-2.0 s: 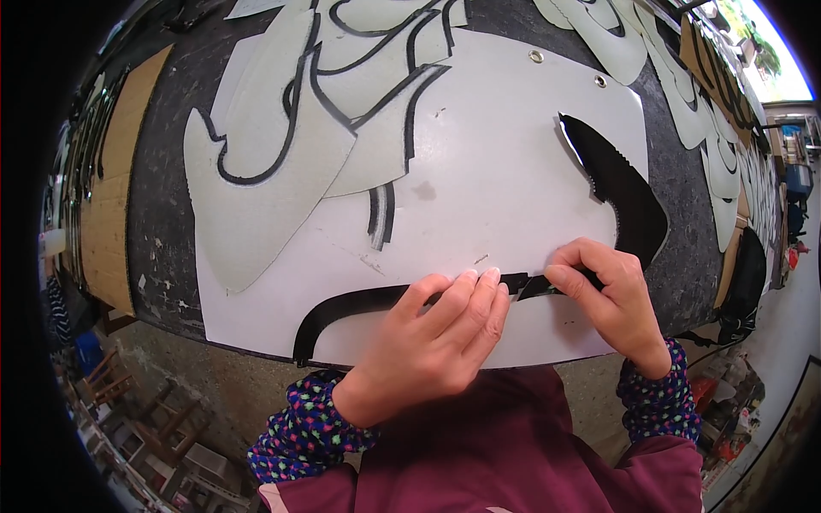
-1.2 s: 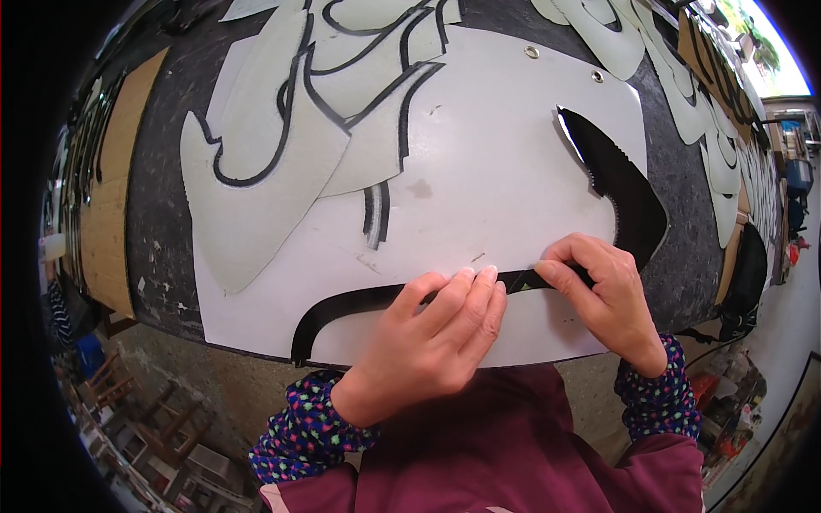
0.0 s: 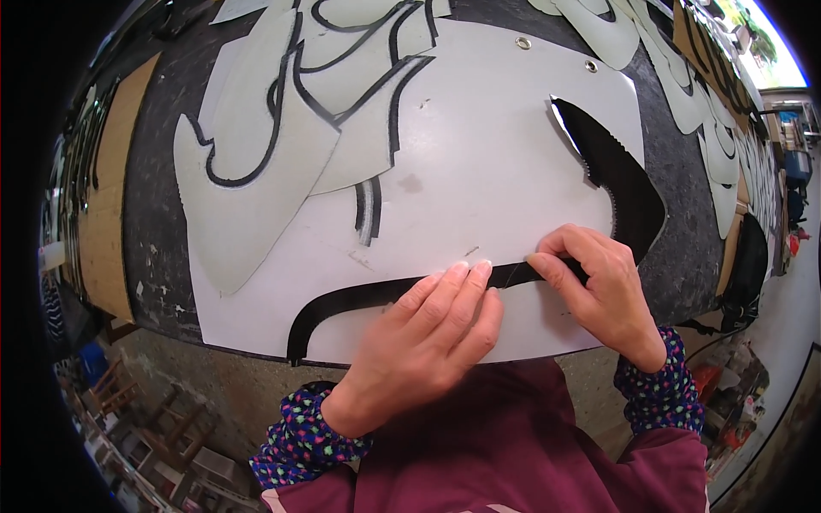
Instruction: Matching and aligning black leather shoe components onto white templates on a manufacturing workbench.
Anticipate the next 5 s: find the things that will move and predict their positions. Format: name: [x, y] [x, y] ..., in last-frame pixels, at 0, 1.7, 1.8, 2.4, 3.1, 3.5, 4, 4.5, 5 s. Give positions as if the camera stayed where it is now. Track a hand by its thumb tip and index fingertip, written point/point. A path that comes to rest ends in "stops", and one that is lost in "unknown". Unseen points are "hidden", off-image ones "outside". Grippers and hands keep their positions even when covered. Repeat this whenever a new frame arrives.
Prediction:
curved black leather strip: [372, 294] [371, 288] [370, 288] [388, 276] [366, 273] [400, 213] hidden hidden hidden
left hand: [467, 317]/[486, 291] [466, 308]/[508, 264] [466, 307]/[507, 264] [374, 298]/[413, 254] [323, 285]/[328, 257] [245, 270]/[239, 247] [253, 282]/[248, 251] [237, 293]/[231, 268] [96, 198]/[96, 192]

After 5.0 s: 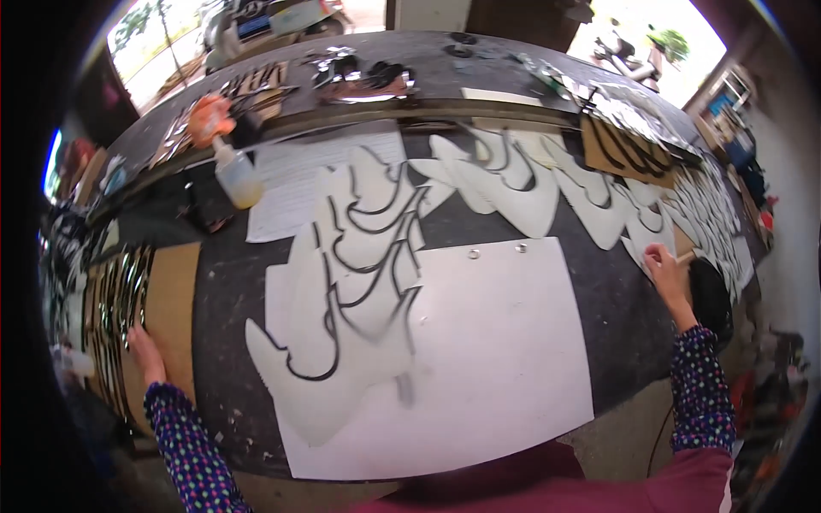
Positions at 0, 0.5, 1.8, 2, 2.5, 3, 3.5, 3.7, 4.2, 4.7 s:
curved black leather strip: hidden [150, 289] [507, 429] [499, 406] [451, 405] [450, 416] [424, 418] stops
black leather shoe upper with pale backing: [652, 235] [660, 241] [645, 286] [666, 267] [640, 324] [613, 331] [581, 343] [577, 339] stops
left hand: [138, 326]/[137, 320] [162, 303]/[161, 312] [503, 446]/[518, 436] [478, 432]/[499, 419] [507, 418]/[518, 402] [484, 419]/[496, 402] [467, 422]/[483, 403] [470, 422]/[487, 405] stops
right hand: [647, 254]/[646, 250] [638, 263]/[643, 249] [624, 302]/[629, 283] [678, 263]/[683, 252] [669, 284]/[660, 266] [556, 367]/[562, 341] [542, 396]/[543, 392] [536, 395]/[540, 392] stops

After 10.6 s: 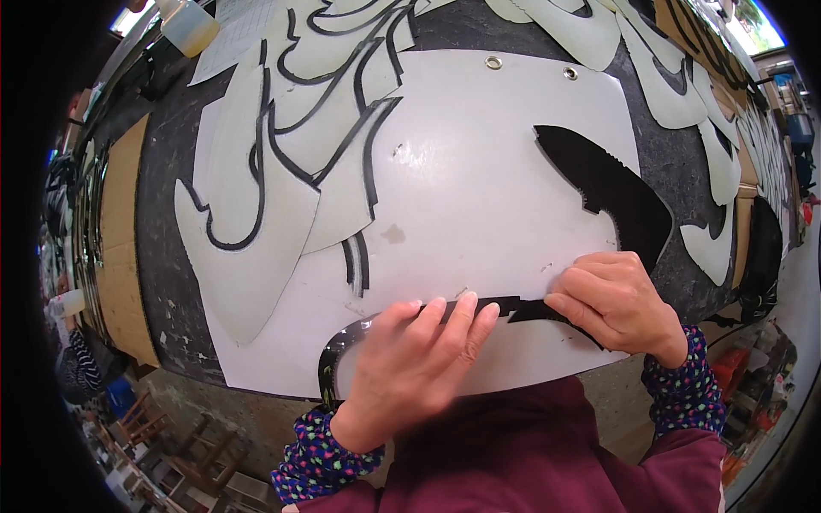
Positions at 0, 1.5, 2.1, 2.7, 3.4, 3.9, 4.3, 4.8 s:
curved black leather strip: [375, 323] [375, 323] [375, 319] [380, 316] [385, 312] [382, 310] [385, 307] [366, 314]
right hand: [547, 301]/[569, 300] [540, 295]/[563, 294] [538, 293]/[565, 293] [536, 292]/[567, 293] [536, 288]/[563, 291] [529, 287]/[558, 286] [564, 279]/[569, 251] [538, 241]/[510, 193]

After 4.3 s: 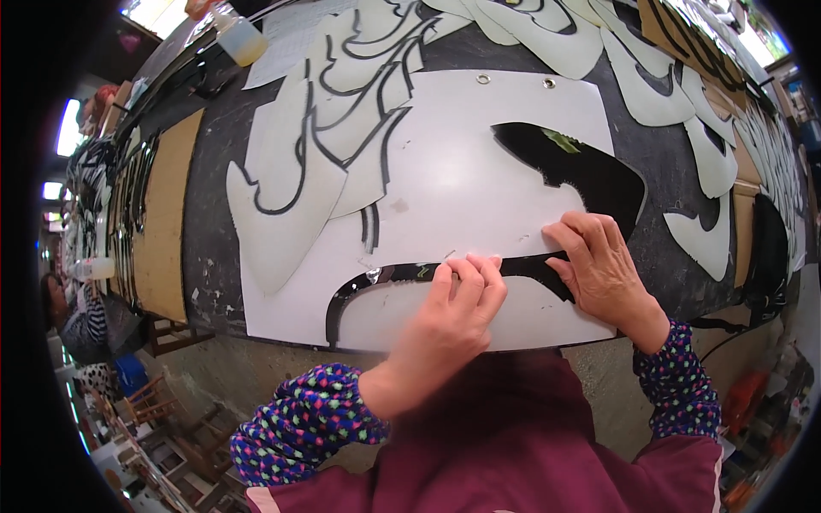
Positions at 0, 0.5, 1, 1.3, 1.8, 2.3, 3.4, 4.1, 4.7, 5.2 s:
curved black leather strip: [391, 273] [375, 279] [386, 269] [425, 241] outside hidden hidden hidden hidden hidden
black leather shoe upper with pale backing: [612, 187] [607, 189] [607, 189] [602, 219] hidden hidden hidden hidden hidden hidden
black leather shoe upper with pale backing: [715, 171] [715, 171] [715, 171] [715, 171] [715, 171] [720, 153] [727, 124] [601, 238] [606, 233] [597, 266]
curved black leather strip: hidden hidden hidden hidden hidden hidden hidden [154, 184] [153, 171] [325, 274]
curved leather strip with black edges and pale backing: hidden hidden hidden hidden hidden hidden hidden [153, 183] [150, 173] [306, 212]
left hand: [460, 282]/[481, 249] [397, 288]/[410, 256] [396, 284]/[406, 256] [374, 282]/[384, 256] [328, 287]/[326, 262] [318, 301]/[319, 272] [322, 261]/[331, 251] [157, 192]/[148, 192] [146, 201]/[146, 189] [303, 293]/[302, 270]
right hand: [548, 262]/[548, 232] [517, 221]/[485, 176] [479, 177]/[468, 138] [583, 186]/[600, 154] unknown

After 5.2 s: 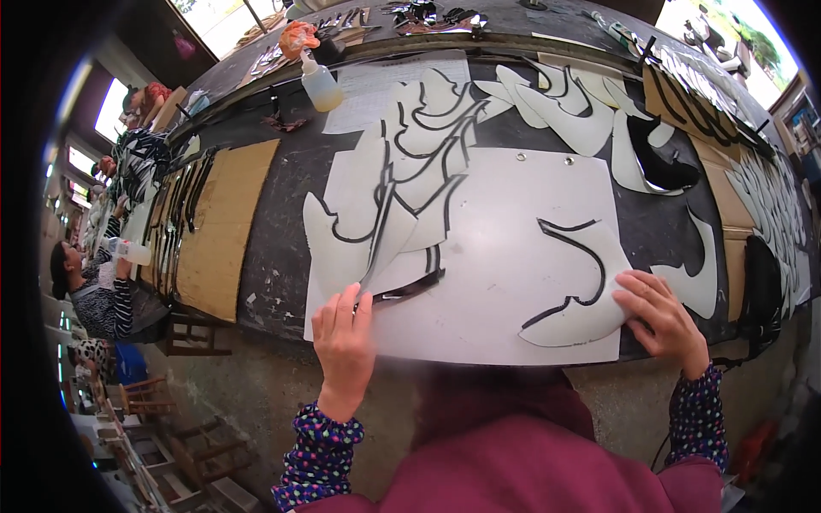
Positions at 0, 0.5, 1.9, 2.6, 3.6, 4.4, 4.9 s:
black leather shoe upper with pale backing: [605, 301] [620, 314] [586, 234] [586, 235] [586, 236] [592, 236] [595, 235]
curved black leather strip: [385, 298] [466, 292] [439, 319] stops
left hand: [362, 311]/[366, 291] [458, 307]/[479, 277] [491, 338]/[507, 320] stops
right hand: [634, 315]/[622, 295] [593, 248]/[602, 223] [552, 311]/[560, 308] [547, 308]/[556, 308] stops

